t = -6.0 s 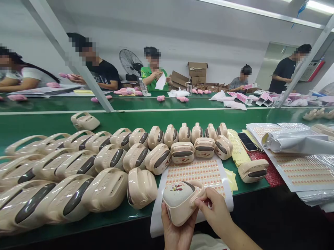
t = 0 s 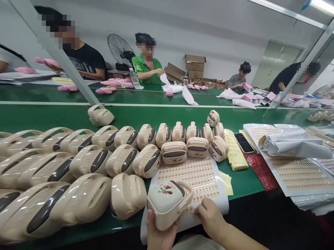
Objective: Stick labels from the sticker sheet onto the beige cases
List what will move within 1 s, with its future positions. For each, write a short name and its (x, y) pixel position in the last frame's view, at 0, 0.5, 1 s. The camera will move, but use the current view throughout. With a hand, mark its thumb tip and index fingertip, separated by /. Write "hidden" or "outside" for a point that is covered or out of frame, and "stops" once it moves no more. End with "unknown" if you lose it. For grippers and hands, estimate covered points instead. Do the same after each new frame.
beige case with handle: (169, 202) (177, 200) (177, 201)
left hand: (148, 210)/(155, 194) (165, 203)/(167, 186) (165, 203)/(171, 187)
right hand: (198, 209)/(193, 216) (193, 196)/(193, 207) (195, 197)/(193, 204)

